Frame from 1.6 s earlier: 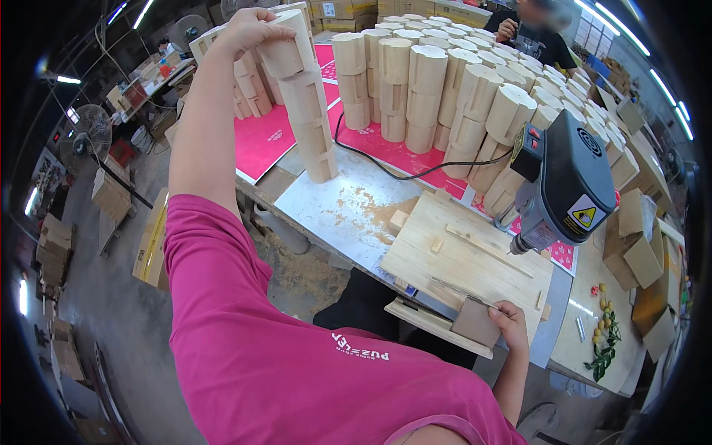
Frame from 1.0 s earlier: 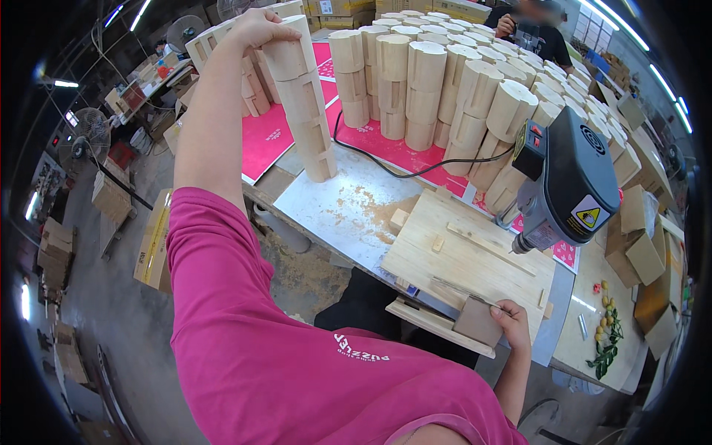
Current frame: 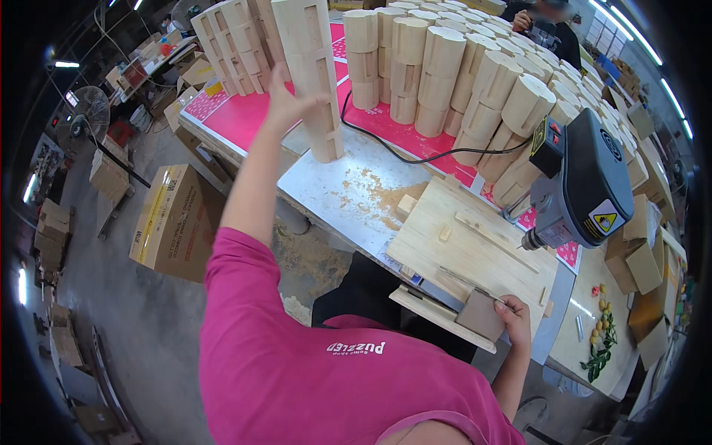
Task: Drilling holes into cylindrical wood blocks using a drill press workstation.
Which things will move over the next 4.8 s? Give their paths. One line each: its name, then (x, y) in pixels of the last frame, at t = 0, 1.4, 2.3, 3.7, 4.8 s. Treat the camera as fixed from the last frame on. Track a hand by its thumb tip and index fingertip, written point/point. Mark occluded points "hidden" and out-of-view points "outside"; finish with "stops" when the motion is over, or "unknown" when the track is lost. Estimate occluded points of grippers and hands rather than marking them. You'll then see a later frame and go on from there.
grooved cylindrical wood block: (303, 24) hidden (283, 17) (252, 9) (244, 3)
stack of cylindrical wood blocks: (319, 111) hidden (296, 94) (271, 65) (264, 61)
wooden drilling jig with guide strip: (476, 315) (480, 314) (479, 316) (480, 325) (476, 338)
right hand: (497, 303)/(496, 306) (499, 302)/(499, 305) (499, 307)/(499, 308) (498, 332)/(499, 328) (492, 350)/(496, 341)

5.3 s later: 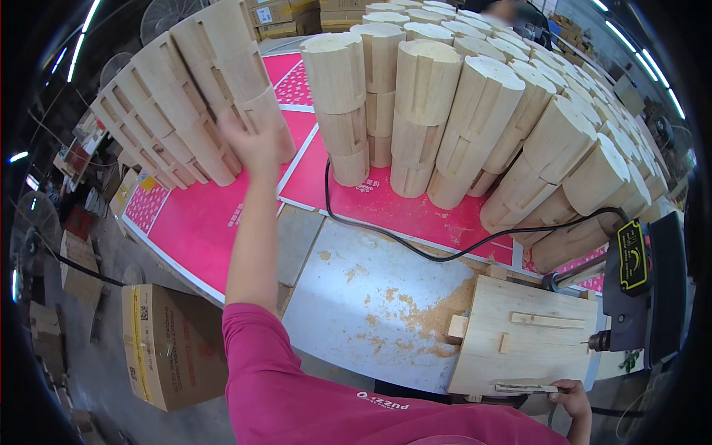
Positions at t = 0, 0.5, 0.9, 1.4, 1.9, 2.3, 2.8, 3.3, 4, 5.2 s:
grooved cylindrical wood block: (334, 72) (317, 67) (490, 267) (491, 397) (494, 376) (518, 371) (531, 361) (548, 327) (540, 332) (539, 329)
wooden drilling jig with guide strip: (530, 395) (520, 387) (514, 394) (532, 370) (544, 364) (548, 364) (558, 363) (573, 333) (567, 335) (567, 335)
left hand: (274, 113)/(229, 110) (354, 90)/(294, 80) (482, 282)/(430, 189) (496, 392)/(491, 354) (500, 370)/(502, 342) (522, 354)/(518, 327) (508, 384)/(513, 363) (519, 353)/(524, 329) (509, 350)/(513, 332) (508, 355)/(517, 327)
right hand: (549, 399)/(551, 389) (541, 392)/(543, 382) (541, 392)/(541, 381) (564, 370)/(567, 355) (569, 362)/(571, 349) (569, 365)/(571, 353) (566, 358)/(584, 342) (578, 333)/(592, 317) (677, 272)/(672, 258) (597, 328)/(581, 326)

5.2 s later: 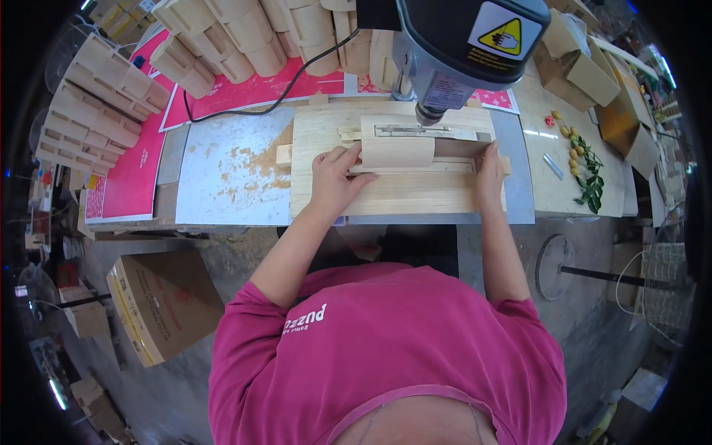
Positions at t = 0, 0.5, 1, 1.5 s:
right hand: (495, 138)/(477, 142) (489, 137)/(479, 136) outside (522, 124)/(510, 117)

